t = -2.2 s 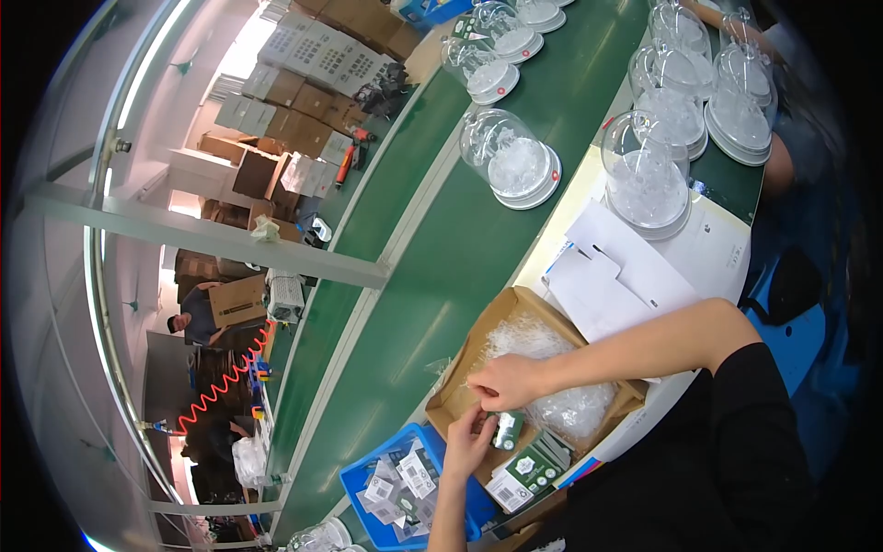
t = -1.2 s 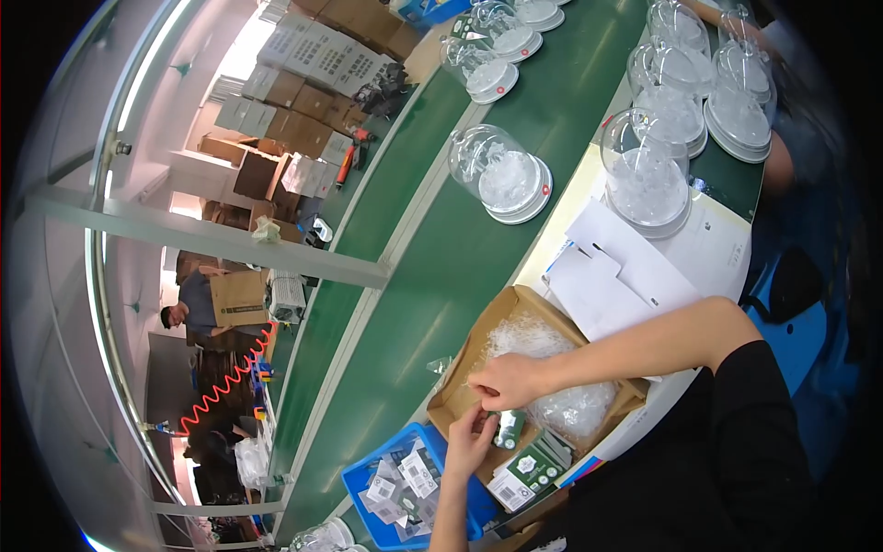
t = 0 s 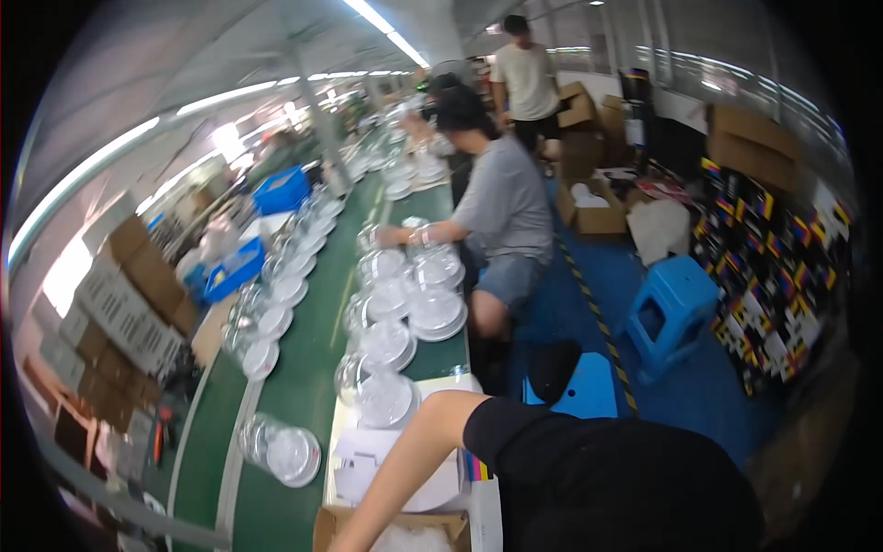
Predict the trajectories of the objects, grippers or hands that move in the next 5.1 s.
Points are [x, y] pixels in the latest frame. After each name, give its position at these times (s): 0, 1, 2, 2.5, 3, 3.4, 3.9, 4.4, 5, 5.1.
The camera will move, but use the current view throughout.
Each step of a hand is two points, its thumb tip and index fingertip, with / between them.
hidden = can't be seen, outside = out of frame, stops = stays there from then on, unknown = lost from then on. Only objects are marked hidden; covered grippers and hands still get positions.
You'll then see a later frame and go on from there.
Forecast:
clear dome with white base: [283, 450] [283, 450] [283, 450] [283, 450] [283, 450] [279, 497] [235, 487] [190, 468] [192, 483] [185, 488]
green and white hang tag: outside [254, 495] hidden hidden hidden [228, 482] [203, 482] [184, 473] [173, 454] [173, 454]
left hand: outside [239, 462]/[234, 455] [230, 452]/[228, 446] [220, 465]/[217, 449] [234, 468]/[230, 462] [235, 473]/[231, 467] [186, 469]/[185, 470] [163, 465]/[155, 464] [198, 482]/[162, 474] [201, 489]/[166, 484]
right hand: outside [242, 454]/[248, 448] [235, 445]/[243, 443] [227, 464]/[237, 456] [232, 467]/[246, 464] [236, 472]/[246, 470] [374, 474]/[366, 468] [610, 391]/[614, 394] [605, 448]/[605, 448] [594, 455]/[593, 454]

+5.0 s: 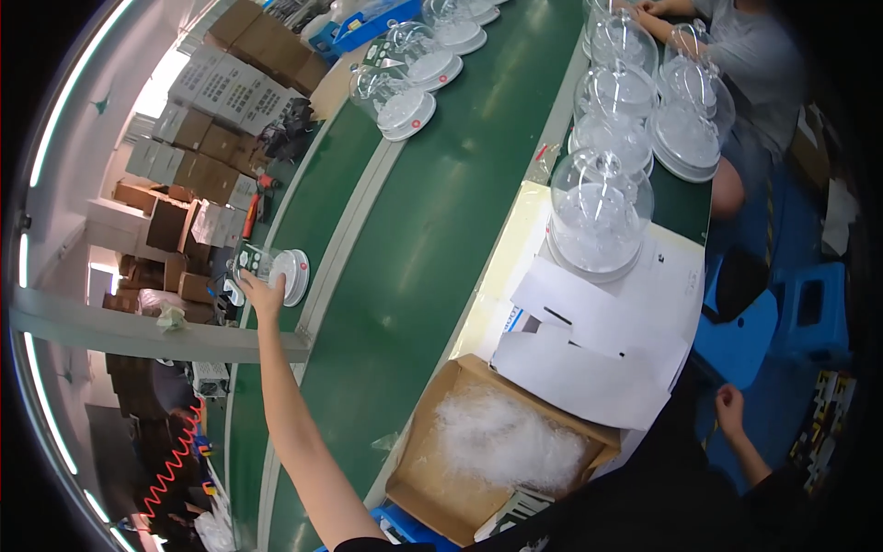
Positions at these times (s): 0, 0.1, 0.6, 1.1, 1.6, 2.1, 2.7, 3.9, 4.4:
clear dome with white base: [276, 275] [266, 284] [258, 321] [258, 321] [258, 321] [258, 321] [258, 321] hidden hidden
left hand: [283, 274]/[240, 269] [285, 284]/[243, 282] [433, 477]/[421, 451] [450, 476]/[448, 470] [456, 466]/[454, 459] [447, 460]/[451, 456] [470, 486]/[461, 474] [416, 455]/[403, 442] [412, 422]/[388, 403]
right hand: [718, 395]/[719, 395] [708, 395]/[708, 394] [695, 403]/[694, 404] [693, 401]/[692, 402] [691, 430]/[690, 432] [679, 454]/[678, 449] [527, 491]/[524, 482] [441, 431]/[443, 421] [417, 423]/[415, 416]

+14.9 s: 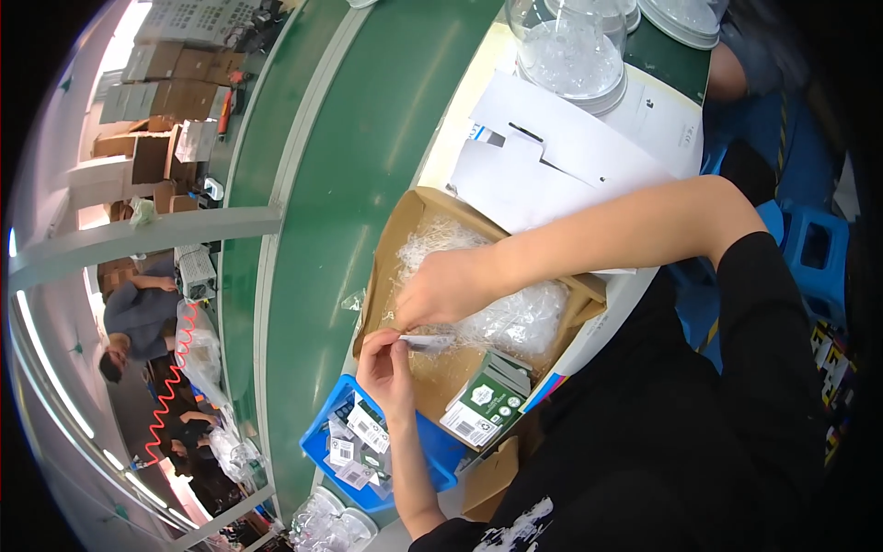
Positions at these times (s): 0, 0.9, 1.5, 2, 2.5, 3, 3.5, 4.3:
green and white hang tag: [428, 341] [433, 346] [433, 347] [434, 344] [417, 345] [410, 331] [430, 355] [410, 333]
left hand: [399, 341]/[394, 334] [408, 342]/[397, 338] [407, 340]/[399, 338] [419, 342]/[406, 338] [406, 344]/[400, 347] [391, 341]/[390, 349] [399, 354]/[402, 361] [384, 341]/[380, 336]
right hand: [418, 326]/[416, 323] [426, 328]/[420, 328] [424, 332]/[423, 328] [427, 333]/[426, 324] [420, 331]/[413, 323] [401, 303]/[395, 304] [430, 338]/[432, 326] [412, 335]/[412, 331]

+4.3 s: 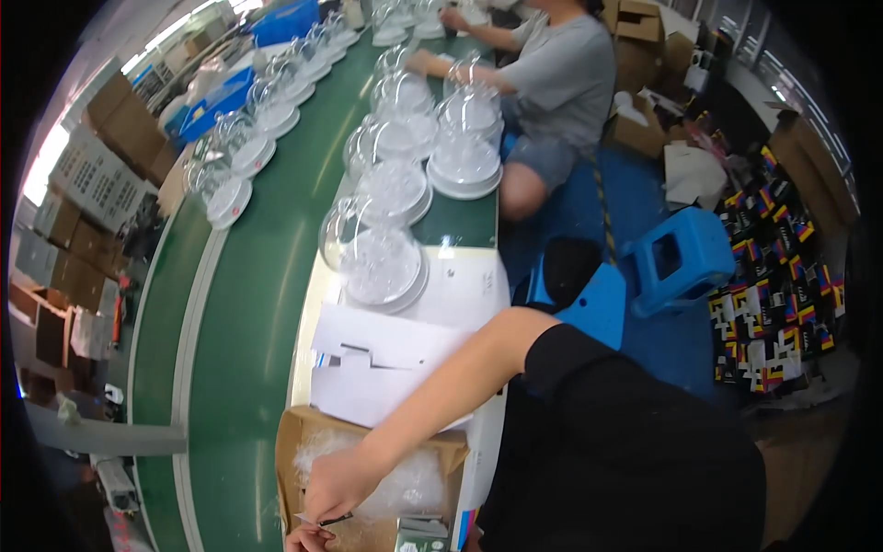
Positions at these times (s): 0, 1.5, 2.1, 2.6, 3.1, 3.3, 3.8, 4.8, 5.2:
left hand: [310, 532]/[305, 529] [345, 519]/[338, 516] [341, 519]/[332, 518] stops
right hand: [329, 520]/[328, 517] [354, 514]/[352, 502] [341, 513]/[335, 511] [346, 514]/[341, 511] stops

